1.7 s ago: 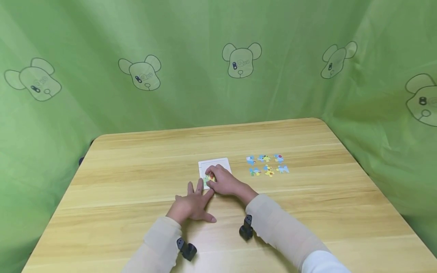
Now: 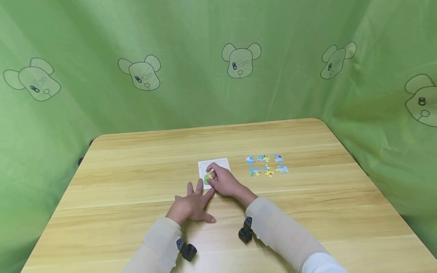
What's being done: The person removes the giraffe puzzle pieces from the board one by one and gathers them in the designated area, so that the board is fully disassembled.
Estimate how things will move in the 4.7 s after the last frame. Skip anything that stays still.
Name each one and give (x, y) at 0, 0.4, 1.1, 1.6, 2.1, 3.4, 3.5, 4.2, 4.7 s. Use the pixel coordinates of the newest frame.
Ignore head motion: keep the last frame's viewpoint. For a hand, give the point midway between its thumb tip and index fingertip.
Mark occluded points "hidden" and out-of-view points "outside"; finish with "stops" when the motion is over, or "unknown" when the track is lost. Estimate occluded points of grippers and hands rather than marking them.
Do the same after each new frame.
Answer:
green and yellow corner puzzle piece: (208, 179) (210, 177) (221, 178) (232, 181) (245, 184) (259, 186) (258, 186) hidden hidden
right hand: (218, 175) (220, 173) (231, 173) (242, 176) (255, 179) (270, 182) (270, 182) (256, 177) (236, 177)

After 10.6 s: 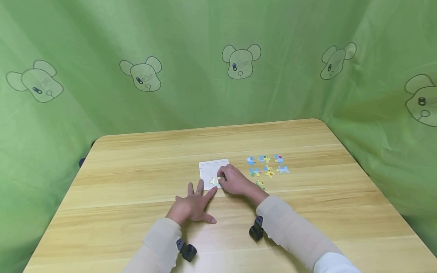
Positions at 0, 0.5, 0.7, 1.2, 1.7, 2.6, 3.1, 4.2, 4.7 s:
yellow giraffe legs puzzle piece: (216, 181) (216, 180) (217, 179) (228, 177) (258, 177) (270, 184) hidden (272, 184) (272, 184)
right hand: (229, 178) (229, 179) (230, 179) (240, 174) (270, 175) (283, 181) (267, 173) (236, 177) (234, 176)

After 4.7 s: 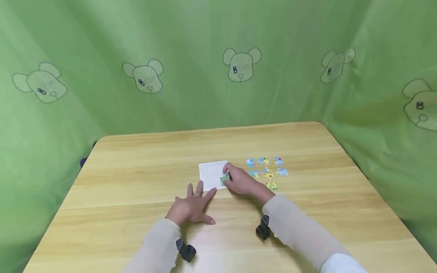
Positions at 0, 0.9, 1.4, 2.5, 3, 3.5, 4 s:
green and blue corner puzzle piece: (225, 178) (239, 175) (253, 174) (284, 177) (287, 183) stops
right hand: (234, 177) (246, 173) (260, 172) (292, 173) (294, 180) stops

